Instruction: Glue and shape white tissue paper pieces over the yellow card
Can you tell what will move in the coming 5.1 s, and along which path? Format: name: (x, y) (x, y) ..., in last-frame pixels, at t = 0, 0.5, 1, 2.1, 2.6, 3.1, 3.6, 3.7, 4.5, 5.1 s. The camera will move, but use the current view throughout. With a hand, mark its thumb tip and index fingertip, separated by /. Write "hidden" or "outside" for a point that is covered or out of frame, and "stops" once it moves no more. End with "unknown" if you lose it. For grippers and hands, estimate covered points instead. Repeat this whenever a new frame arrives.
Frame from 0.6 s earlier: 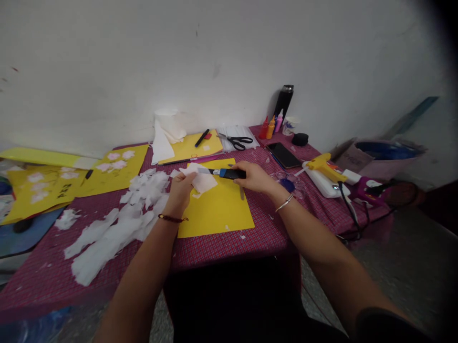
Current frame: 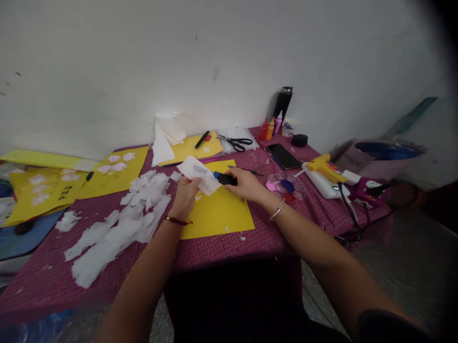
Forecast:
white tissue paper piece: (199, 175) (197, 174) (201, 178) (202, 179) (204, 183) (196, 180) (197, 181) (197, 181) (202, 180) (201, 183)
left hand: (204, 178)/(203, 175) (200, 178)/(199, 174) (210, 181)/(207, 171) (197, 175)/(190, 175) (203, 175)/(198, 176) (194, 172)/(191, 171) (192, 171)/(191, 173) (193, 171)/(191, 173) (203, 176)/(196, 174) (201, 175)/(195, 173)

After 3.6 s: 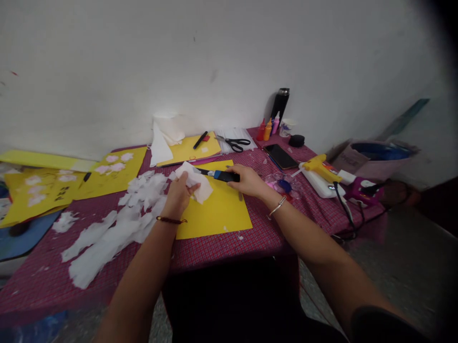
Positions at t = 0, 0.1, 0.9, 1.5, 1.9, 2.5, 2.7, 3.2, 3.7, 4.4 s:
left hand: (190, 171)/(189, 173) (191, 171)/(189, 173) (201, 176)/(194, 174) (198, 175)/(193, 173) (199, 175)/(193, 173) (196, 173)/(190, 167) (195, 173)/(189, 167) (192, 173)/(184, 162) (184, 170)/(183, 173) (192, 173)/(189, 169)
right hand: (229, 183)/(224, 175) (229, 184)/(224, 175) (226, 183)/(222, 174) (225, 183)/(220, 174) (224, 185)/(219, 175) (222, 185)/(219, 175) (218, 187)/(216, 178) (221, 185)/(218, 176) (223, 184)/(219, 174) (224, 181)/(220, 171)

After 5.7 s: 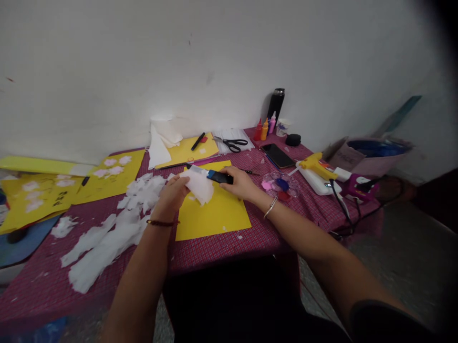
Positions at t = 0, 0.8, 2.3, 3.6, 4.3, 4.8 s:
black and blue utility knife: (216, 176) (215, 176) hidden (224, 191) stops
white tissue paper piece: (198, 185) (200, 188) (211, 197) (211, 193) (216, 190) (210, 180)
small white tissue paper piece: hidden hidden (205, 209) (194, 197) stops
left hand: (192, 178)/(190, 177) (193, 176)/(193, 175) (214, 187)/(211, 180) (214, 189)/(209, 169) (220, 194)/(220, 193) (206, 182)/(205, 182)
right hand: (222, 184)/(218, 174) (222, 184)/(218, 175) (221, 182)/(220, 185) (219, 185)/(223, 185) (218, 185)/(221, 183) (225, 173)/(228, 172)

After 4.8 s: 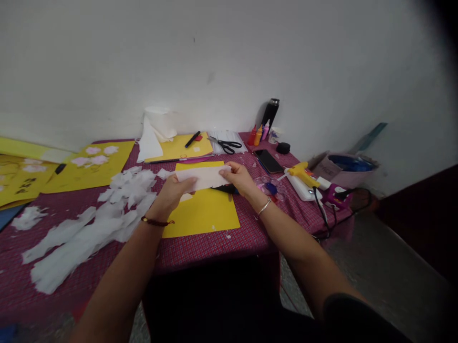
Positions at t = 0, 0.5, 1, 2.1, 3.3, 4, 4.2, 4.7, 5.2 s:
black and blue utility knife: (223, 188) (223, 188) (223, 188) (223, 188) (223, 188) (223, 188) (223, 188) (216, 184) (212, 172)
white tissue paper piece: (203, 178) (204, 178) (203, 177) (200, 175) (216, 198) (205, 191) (191, 181) (181, 176) (164, 172)
left hand: (199, 180)/(198, 179) (185, 181)/(184, 179) (186, 181)/(185, 177) (185, 173)/(179, 163) (218, 208)/(217, 212) (208, 181)/(206, 182) (190, 170)/(186, 173) (196, 177)/(192, 181) (176, 174)/(174, 174)
right hand: (219, 172)/(222, 172) (224, 172)/(224, 172) (225, 172)/(226, 173) (217, 176)/(220, 175) (214, 171)/(221, 182) (205, 191)/(211, 196) (204, 192)/(211, 197) (217, 182)/(217, 180) (222, 181)/(215, 171)

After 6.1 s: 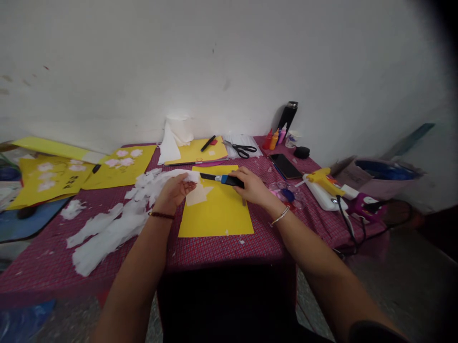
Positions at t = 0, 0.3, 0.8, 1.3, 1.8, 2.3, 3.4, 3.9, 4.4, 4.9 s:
white tissue paper piece: (181, 175) (181, 176) (180, 175) (182, 175) (184, 174) (185, 175) (193, 176) (193, 177) (195, 177) (197, 178)
left hand: (190, 175)/(189, 175) (189, 175)/(189, 175) (189, 174)/(187, 174) (191, 175)/(190, 176) (195, 175)/(192, 178) (201, 181)/(200, 184) (193, 171)/(199, 175) (195, 171)/(199, 174) unknown

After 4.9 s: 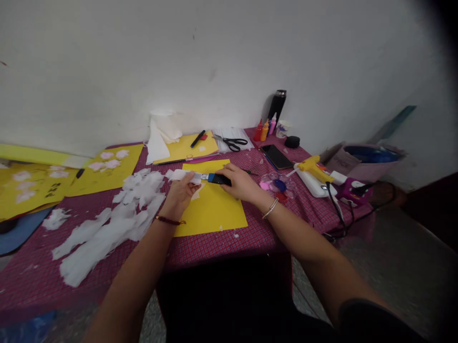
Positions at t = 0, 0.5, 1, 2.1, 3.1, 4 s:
left hand: (196, 171)/(193, 174) (200, 179)/(195, 177) (201, 181)/(197, 183) (197, 183)/(194, 186) (196, 183)/(191, 184) (200, 184)/(195, 185)

